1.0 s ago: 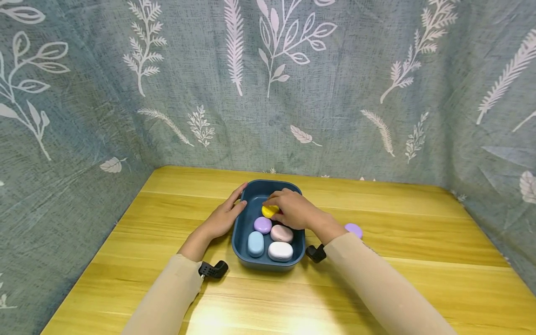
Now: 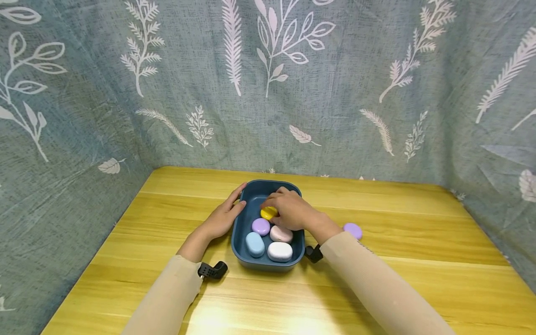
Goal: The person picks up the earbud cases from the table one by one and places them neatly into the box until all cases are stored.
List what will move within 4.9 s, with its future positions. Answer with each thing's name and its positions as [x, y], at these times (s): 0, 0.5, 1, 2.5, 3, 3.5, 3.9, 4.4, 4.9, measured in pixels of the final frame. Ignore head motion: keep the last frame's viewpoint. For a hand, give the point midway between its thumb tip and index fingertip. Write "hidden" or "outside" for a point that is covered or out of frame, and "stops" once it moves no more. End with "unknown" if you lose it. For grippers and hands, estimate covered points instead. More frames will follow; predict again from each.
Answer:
right hand: [271, 212] [274, 211] [277, 210] [305, 207] [327, 211] [342, 226] [346, 228] stops

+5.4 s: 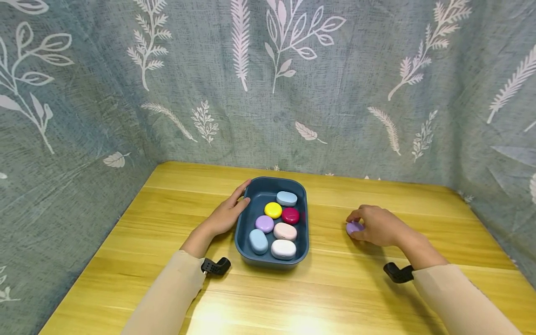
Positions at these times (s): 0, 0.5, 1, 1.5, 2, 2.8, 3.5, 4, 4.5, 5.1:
round purple earbud case: [355, 228] [353, 225] [348, 221] [342, 217] [336, 214] [324, 207] [311, 202] [300, 199] [291, 197] [279, 196]
right hand: [351, 226] [349, 222] [345, 218] [339, 214] [333, 213] [322, 206] [309, 202] [298, 200] [289, 199] [278, 197]

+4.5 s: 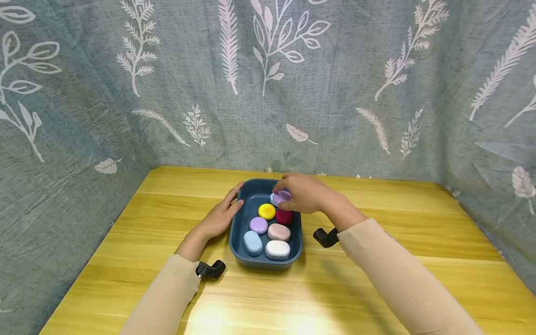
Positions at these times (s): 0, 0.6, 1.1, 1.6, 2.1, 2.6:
round purple earbud case: [282, 197] [270, 197] [260, 198] [256, 199] [255, 200] hidden
right hand: [281, 199] [270, 198] [262, 199] [258, 199] [255, 199] unknown

